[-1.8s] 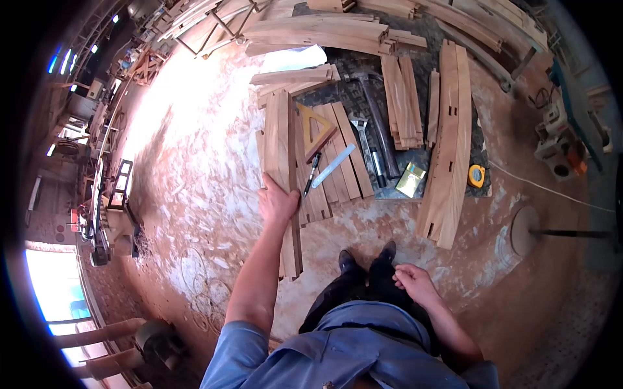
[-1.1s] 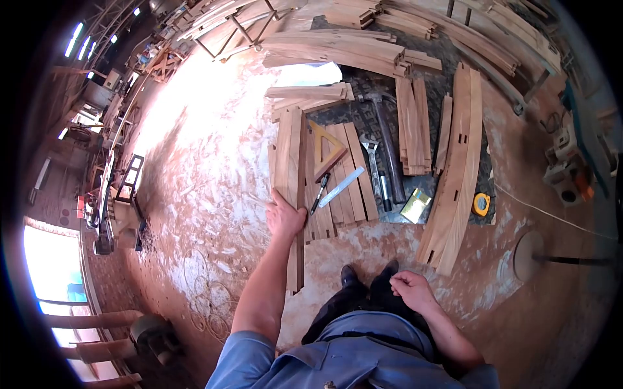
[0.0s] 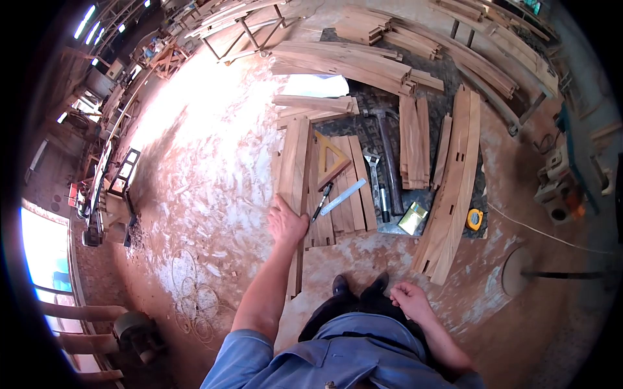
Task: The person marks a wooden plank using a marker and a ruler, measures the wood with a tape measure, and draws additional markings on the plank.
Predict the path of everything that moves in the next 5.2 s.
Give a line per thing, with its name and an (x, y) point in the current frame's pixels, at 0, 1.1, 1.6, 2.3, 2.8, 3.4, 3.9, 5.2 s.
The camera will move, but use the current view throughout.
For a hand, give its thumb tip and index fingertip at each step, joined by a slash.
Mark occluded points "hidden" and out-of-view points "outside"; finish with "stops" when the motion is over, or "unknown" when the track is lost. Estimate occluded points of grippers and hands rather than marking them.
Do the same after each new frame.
long wooden plank: (292, 196) (290, 198) (278, 198) (280, 199) (290, 197) stops
left hand: (304, 218)/(274, 197) (302, 215)/(272, 197) (290, 215)/(264, 195) (291, 219)/(265, 201) (303, 217)/(276, 198) stops
right hand: (390, 290)/(388, 292) (345, 301)/(347, 293) (366, 303)/(367, 295) (370, 304)/(371, 297) (375, 302)/(376, 295) unknown

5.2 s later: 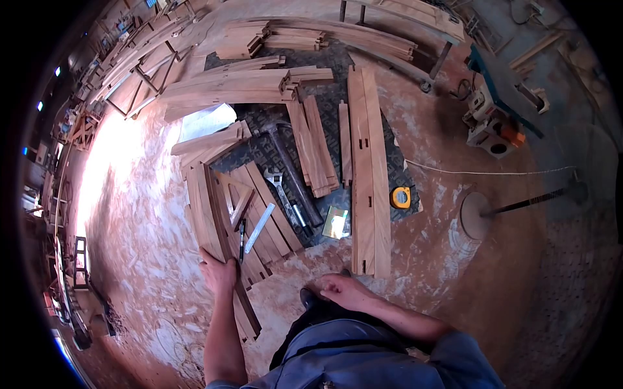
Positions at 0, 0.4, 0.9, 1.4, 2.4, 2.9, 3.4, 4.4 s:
black marker pen: (242, 239) (242, 239) (242, 239) (242, 239) (242, 239) (242, 239) (242, 239) (264, 238)
right hand: (322, 292)/(321, 279) (326, 294)/(326, 283) (321, 296)/(321, 294) (328, 296)/(332, 295) (334, 301)/(335, 297) (318, 290)/(320, 285) (249, 245)/(244, 242) (276, 253)/(266, 248)

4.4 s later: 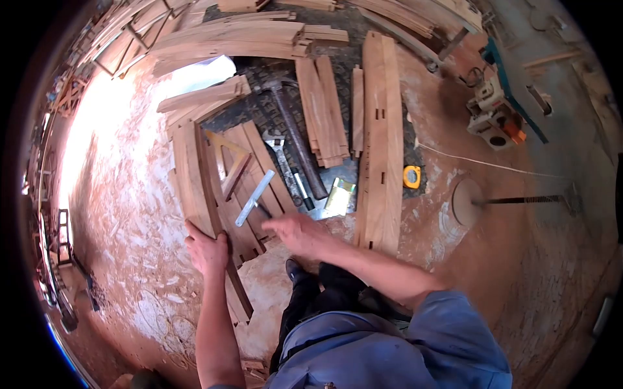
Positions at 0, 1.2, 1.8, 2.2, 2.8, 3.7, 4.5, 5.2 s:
black marker pen: (263, 212) (415, 216) (309, 230) (239, 228) (221, 226) (217, 226) (222, 223) (266, 238)
left hand: (220, 237)/(183, 223) (221, 235)/(184, 223) (220, 238)/(182, 227) (218, 235)/(179, 231) (223, 252)/(187, 243) stops
right hand: (277, 230)/(265, 224) (408, 208)/(405, 203) (289, 232)/(288, 227) (221, 234)/(225, 229) (207, 232)/(207, 225) (205, 233)/(204, 225) (209, 231)/(208, 223) (251, 240)/(250, 232)

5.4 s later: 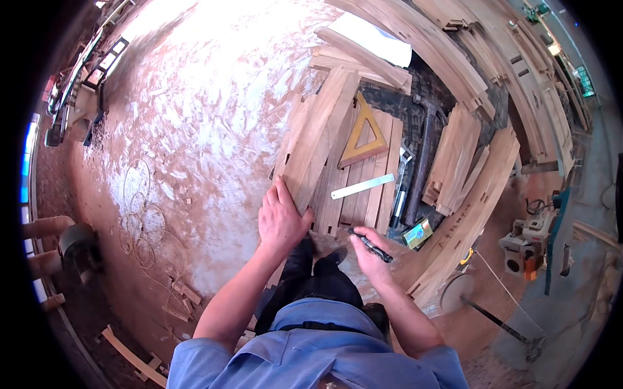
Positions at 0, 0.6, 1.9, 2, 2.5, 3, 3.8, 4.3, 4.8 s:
black marker pen: (371, 246) (366, 252) (367, 234) (366, 233) (363, 231) (366, 231) (367, 234) (370, 238) (375, 246)
right hand: (351, 238)/(355, 233) (350, 247)/(353, 238) (343, 225)/(345, 221) (342, 224)/(344, 220) (340, 224)/(342, 218) (343, 224)/(344, 219) (345, 226)/(346, 221) (350, 231)/(350, 227) (353, 239)/(355, 234)

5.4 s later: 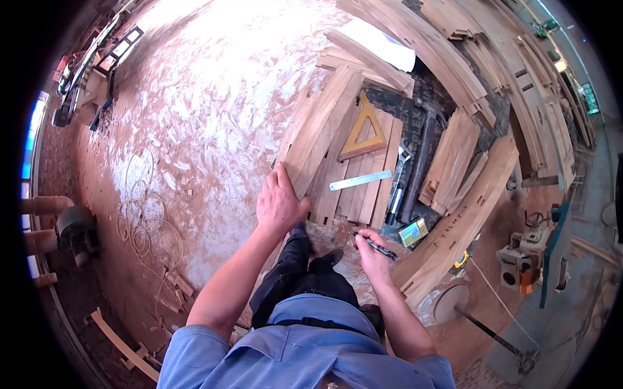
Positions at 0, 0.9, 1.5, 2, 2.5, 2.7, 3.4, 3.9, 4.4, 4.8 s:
black marker pen: (376, 246) (370, 243) (370, 233) (359, 201) (345, 175) (344, 174) (341, 177) (343, 176) (344, 176) (364, 213)
right hand: (355, 237)/(357, 232) (350, 234)/(350, 229) (347, 224)/(348, 222) (337, 193)/(339, 187) (319, 168)/(324, 164) (317, 169)/(322, 165) (316, 173)/(320, 167) (316, 171)/(321, 165) (321, 169)/(327, 160) (353, 200)/(356, 192)

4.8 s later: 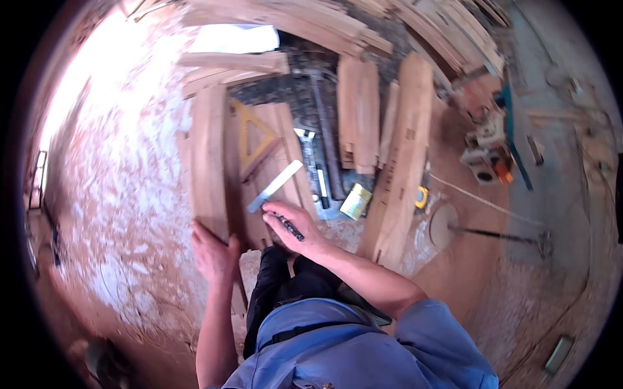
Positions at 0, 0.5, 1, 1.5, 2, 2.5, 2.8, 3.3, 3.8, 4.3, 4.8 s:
black marker pen: (286, 225) (395, 232) (426, 196) (446, 206) (364, 284) (325, 237) (263, 235) (242, 246) stops
yellow tape measure: (421, 197) (421, 197) (418, 195) (441, 203) (340, 282) (279, 310) (245, 291) hidden hidden hidden hidden
long wooden plank: (211, 194) (211, 203) (208, 198) (212, 201) (212, 201) (212, 201) (213, 214) (219, 220) stops
left hand: (230, 238)/(190, 222) (231, 234)/(192, 218) (232, 236)/(191, 220) (273, 266)/(256, 246) (330, 264)/(339, 254) (287, 299)/(285, 293) (248, 293)/(235, 281) (244, 294)/(232, 273) stops
right hand: (268, 219)/(267, 209) (387, 217)/(395, 207) (413, 202)/(424, 190) (438, 201)/(443, 196) (345, 296)/(349, 267) (307, 238)/(302, 236) (242, 243)/(243, 236) (225, 254)/(224, 246) stops

